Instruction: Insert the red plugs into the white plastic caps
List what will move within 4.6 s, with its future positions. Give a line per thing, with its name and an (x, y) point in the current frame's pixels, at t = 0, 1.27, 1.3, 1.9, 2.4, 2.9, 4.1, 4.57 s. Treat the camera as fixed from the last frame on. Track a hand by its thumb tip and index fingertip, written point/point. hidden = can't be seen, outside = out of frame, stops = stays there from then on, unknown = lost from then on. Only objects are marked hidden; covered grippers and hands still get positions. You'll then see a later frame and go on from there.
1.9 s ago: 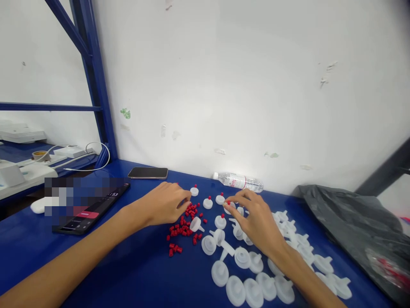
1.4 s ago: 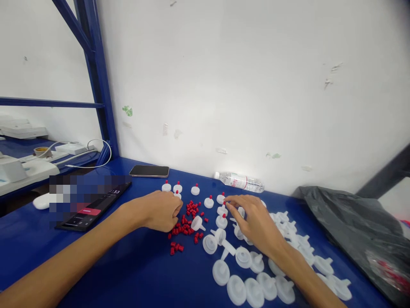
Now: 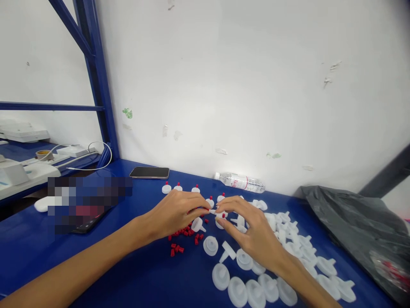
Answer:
white plastic cap: (220, 215) (220, 212) (220, 212) (219, 220) (215, 220) (188, 204) hidden hidden
white plastic cap: (197, 224) (197, 224) (197, 224) (197, 224) (197, 224) (197, 224) (198, 224) (200, 203)
white plastic cap: (210, 246) (210, 246) (210, 246) (210, 246) (210, 246) (210, 246) (215, 234) (215, 234)
left hand: (208, 211)/(210, 211) (207, 208)/(202, 216) (207, 209)/(200, 218) (207, 215)/(200, 227) (202, 219)/(201, 232) (186, 197)/(175, 208) (199, 229)/(197, 223) (200, 208)/(202, 201)
right hand: (222, 218)/(217, 214) (220, 219)/(218, 198) (220, 220)/(217, 199) (222, 225)/(214, 219) (229, 232)/(213, 226) (216, 226)/(211, 223) (222, 229)/(212, 233) (215, 235)/(208, 230)

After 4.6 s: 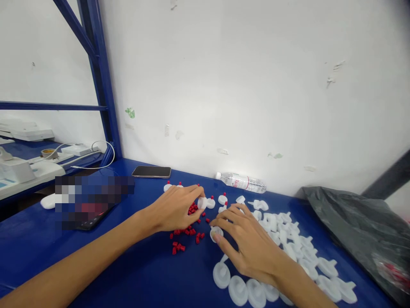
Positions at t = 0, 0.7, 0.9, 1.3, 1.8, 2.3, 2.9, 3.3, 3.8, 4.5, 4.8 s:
white plastic cap: (202, 203) (200, 199) (201, 200) (203, 202) (206, 202) (217, 215) (216, 222) (218, 227) (191, 192) hidden hidden
left hand: (201, 207)/(203, 201) (203, 204)/(207, 194) (203, 204)/(207, 194) (205, 207)/(208, 198) (207, 209)/(212, 196) (214, 223)/(222, 206) (215, 225)/(222, 213) (216, 232)/(227, 220) (196, 195)/(197, 189) (193, 199)/(197, 202) (193, 201)/(194, 206)
right hand: (217, 234)/(210, 230) (211, 234)/(203, 227) (212, 231)/(204, 231) (214, 233)/(208, 238) (226, 207)/(220, 200) (222, 216)/(228, 211) (229, 227)/(212, 202) (221, 245)/(207, 216) (229, 204)/(226, 212) (223, 222)/(222, 228) (220, 228)/(220, 225)

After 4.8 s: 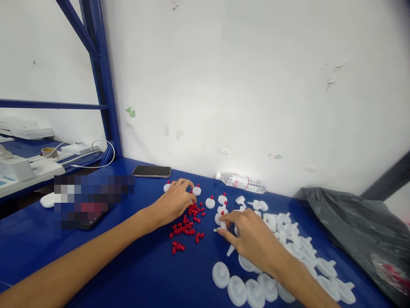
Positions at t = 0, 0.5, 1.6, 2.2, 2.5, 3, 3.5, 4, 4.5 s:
white plastic cap: (222, 230) (220, 219) (220, 214) (223, 212) (224, 209) (225, 209) (222, 220) (217, 226) (180, 188)
left hand: (193, 201)/(194, 206) (195, 201)/(194, 206) (207, 200)/(207, 201) (214, 204)/(218, 206) (214, 204)/(215, 205) (215, 204)/(216, 205) (214, 228)/(225, 193) (220, 247)/(232, 220) (186, 186)/(184, 189)
right hand: (220, 229)/(220, 225) (218, 221)/(219, 214) (218, 220)/(216, 204) (222, 216)/(220, 201) (223, 214)/(220, 200) (224, 214)/(221, 200) (222, 228)/(220, 213) (217, 235)/(215, 227) (236, 218)/(236, 223)

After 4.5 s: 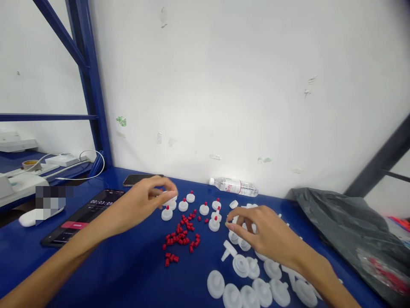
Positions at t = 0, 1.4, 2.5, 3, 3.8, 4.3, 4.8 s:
white plastic cap: (172, 196) (156, 222) stops
white plastic cap: (229, 250) (212, 231) (216, 240) (187, 239) (148, 236) (150, 241) (146, 242)
white plastic cap: (241, 265) (241, 265) (241, 265) (241, 265) (241, 265) (241, 265) (223, 236)
small red plug: hidden (159, 245) (204, 238) hidden hidden hidden hidden
left hand: (178, 194)/(177, 197) (162, 245)/(161, 250) (206, 239)/(205, 237) unknown
right hand: (229, 223)/(229, 228) (210, 240)/(209, 223) (209, 248)/(211, 227) unknown

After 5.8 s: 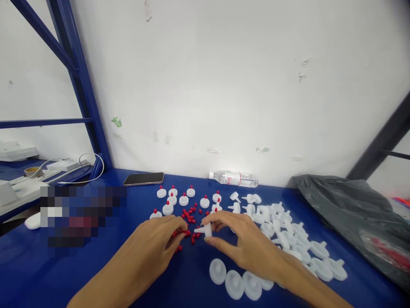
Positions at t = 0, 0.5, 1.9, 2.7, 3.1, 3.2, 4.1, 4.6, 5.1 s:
white plastic cap: (206, 230) (209, 233) (216, 234) (212, 248) (206, 244) (206, 241) (203, 231) stops
white plastic cap: (217, 271) (217, 271) (217, 271) (217, 271) (217, 271) (217, 271) (208, 253) (214, 243) (212, 232)
small red plug: (188, 233) (196, 237) (216, 229) (211, 233) (208, 236) (207, 235) (205, 225) stops
small red plug: hidden hidden hidden hidden hidden hidden (188, 232) (206, 238) (203, 231)
left hand: (179, 232)/(185, 239) (198, 238)/(202, 224) (171, 249)/(169, 257) (137, 278)/(143, 269) (157, 264)/(154, 273) (160, 258)/(157, 269) (182, 232)/(186, 239) (204, 236)/(210, 241) (202, 235)/(207, 240)
right hand: (209, 240)/(203, 226) (209, 248)/(201, 225) (215, 239)/(214, 233) (207, 244)/(210, 247) (212, 240)/(214, 245) (211, 238)/(214, 245) (208, 256)/(212, 258) (204, 252)/(206, 241) (208, 249)/(205, 226)

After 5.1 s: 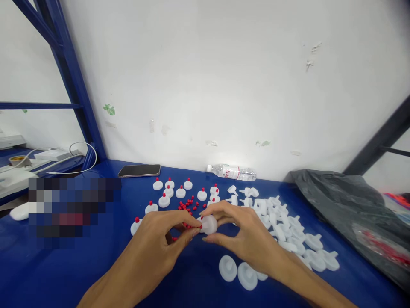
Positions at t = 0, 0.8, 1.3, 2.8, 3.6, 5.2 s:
white plastic cap: (209, 225) (201, 254) (215, 221) hidden hidden (219, 221)
white plastic cap: (227, 268) (227, 268) (227, 268) (205, 244) (203, 247) (155, 235)
white plastic cap: (247, 275) (247, 275) (247, 275) (247, 275) (247, 275) (202, 263)
small red plug: (199, 224) (201, 264) (214, 212) hidden (221, 216) (221, 216)
left hand: (199, 227)/(204, 233) (209, 279)/(218, 261) (168, 233)/(171, 230) (201, 233)/(205, 241) (217, 254)/(220, 231) (156, 224)/(164, 222)
right hand: (204, 242)/(202, 218) (205, 258)/(197, 258) (216, 224)/(213, 212) (199, 248)/(203, 235) (202, 260)/(202, 233) (203, 264)/(204, 262)

